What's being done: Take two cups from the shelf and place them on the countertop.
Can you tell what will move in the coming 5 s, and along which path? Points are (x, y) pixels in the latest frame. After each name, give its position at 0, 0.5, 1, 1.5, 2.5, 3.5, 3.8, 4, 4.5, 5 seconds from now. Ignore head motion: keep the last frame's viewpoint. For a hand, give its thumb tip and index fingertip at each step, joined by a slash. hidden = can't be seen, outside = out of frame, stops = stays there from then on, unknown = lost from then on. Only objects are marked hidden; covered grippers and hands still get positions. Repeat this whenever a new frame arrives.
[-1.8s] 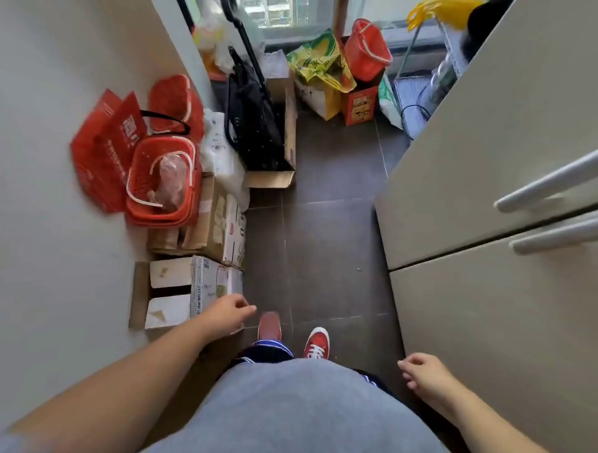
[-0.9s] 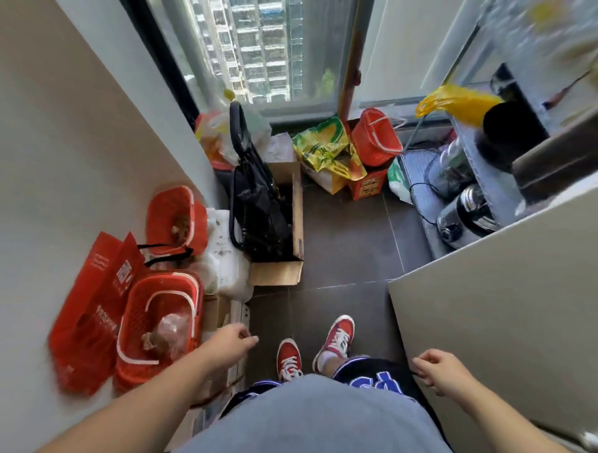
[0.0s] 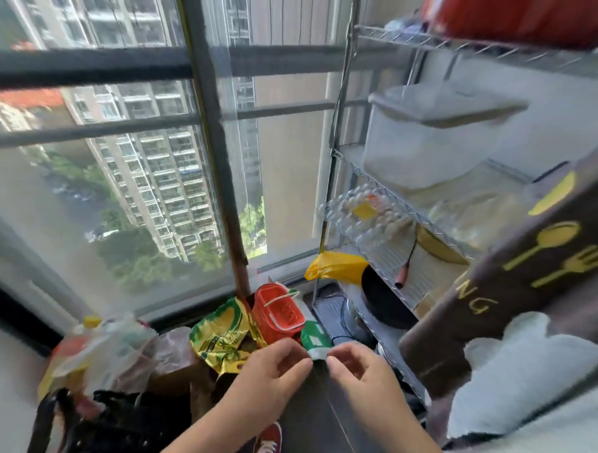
small white patterned mug: hidden outside outside outside outside outside outside outside (405, 230) outside
yellow cartoon cup with handle: hidden outside outside outside outside outside outside outside (455, 275) outside
left hand: (313, 361)/(313, 362) (358, 124)/(358, 126) outside outside outside outside outside outside (380, 208)/(370, 213) (389, 398)/(368, 394)
right hand: (327, 363)/(324, 359) (367, 116)/(363, 114) outside outside outside outside outside outside (440, 320)/(393, 313) outside

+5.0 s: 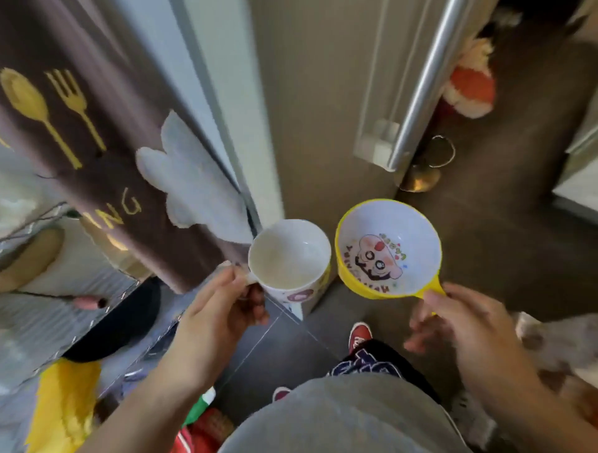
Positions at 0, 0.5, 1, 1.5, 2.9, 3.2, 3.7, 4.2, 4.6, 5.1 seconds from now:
small white patterned mug: (291, 262) (473, 208) (534, 155) (581, 107) outside outside outside outside outside outside
yellow cartoon cup with handle: (388, 250) (564, 259) outside outside outside outside outside outside outside outside
left hand: (247, 277)/(253, 296) (439, 209)/(446, 220) (499, 157)/(526, 157) (555, 100)/(568, 104) outside outside outside outside outside outside
right hand: (422, 292)/(419, 324) (582, 298)/(573, 315) outside outside outside outside outside outside outside outside

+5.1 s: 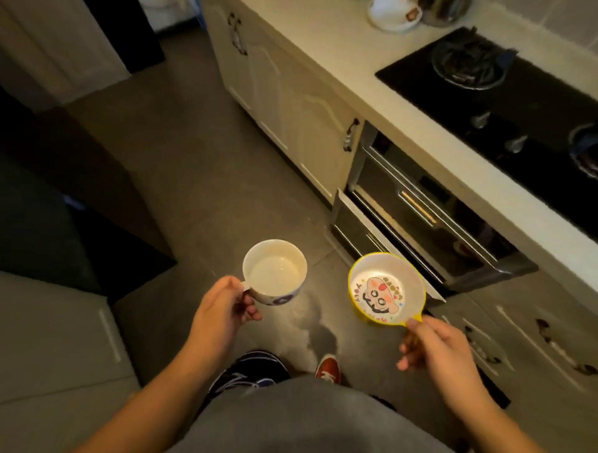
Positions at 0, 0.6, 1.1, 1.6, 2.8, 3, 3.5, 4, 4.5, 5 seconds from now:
small white patterned mug: (275, 272) (177, 156) (212, 63) (171, 35) outside outside outside outside outside outside
yellow cartoon cup with handle: (387, 289) (297, 167) (305, 131) (253, 69) (274, 8) (280, 4) (285, 0) outside outside (301, 1)
left hand: (240, 287)/(249, 300) (150, 171)/(158, 169) (189, 70)/(195, 66) (151, 45)/(160, 38) outside outside outside outside outside outside
right hand: (406, 320)/(404, 342) (289, 148)/(290, 163) (302, 96)/(302, 105) (248, 29)/(250, 34) outside outside outside outside outside outside

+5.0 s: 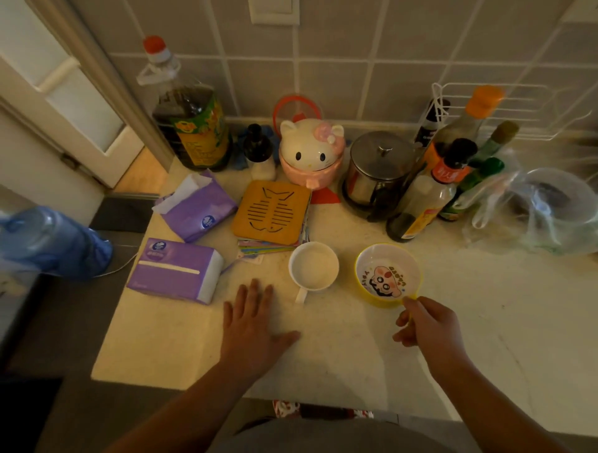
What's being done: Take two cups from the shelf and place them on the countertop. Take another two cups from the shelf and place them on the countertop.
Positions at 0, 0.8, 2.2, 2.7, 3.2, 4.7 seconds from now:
yellow cartoon cup with handle: (387, 275) (380, 270) (359, 253) (359, 253) hidden hidden
left hand: (298, 330)/(269, 283) (301, 328)/(268, 282) outside outside outside outside
right hand: (404, 298)/(399, 319) (400, 296)/(393, 314) outside outside outside outside

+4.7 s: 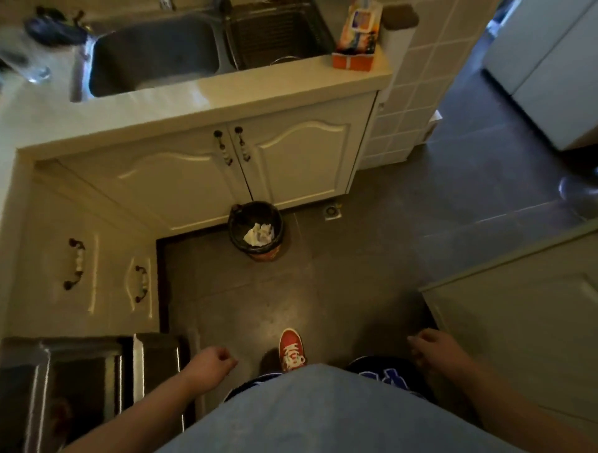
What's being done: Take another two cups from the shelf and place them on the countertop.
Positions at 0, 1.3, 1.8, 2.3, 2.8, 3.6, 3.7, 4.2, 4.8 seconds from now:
left hand: (236, 360)/(235, 367) (369, 137)/(366, 139) (491, 101)/(485, 104) (505, 72)/(501, 76) (531, 39)/(528, 39) (532, 3)/(529, 8) (520, 5)/(519, 7) outside outside
right hand: (412, 342)/(416, 354) (487, 156)/(485, 162) (553, 182)/(554, 188) outside outside outside outside outside outside

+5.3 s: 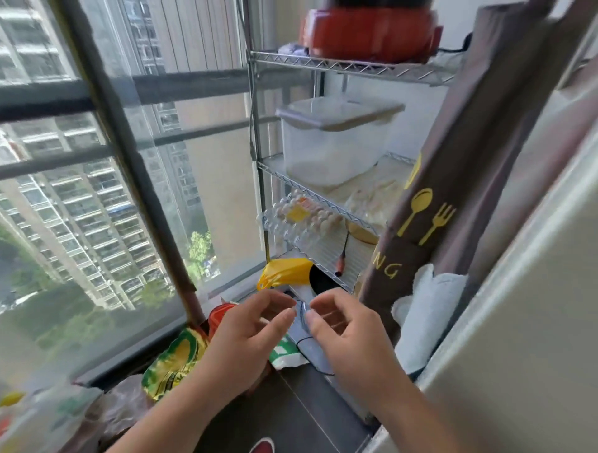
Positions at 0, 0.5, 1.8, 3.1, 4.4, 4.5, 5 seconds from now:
left hand: (293, 313)/(299, 305) (299, 129)/(311, 127) outside outside outside outside unknown
right hand: (307, 313)/(308, 312) (328, 135)/(327, 134) outside outside unknown

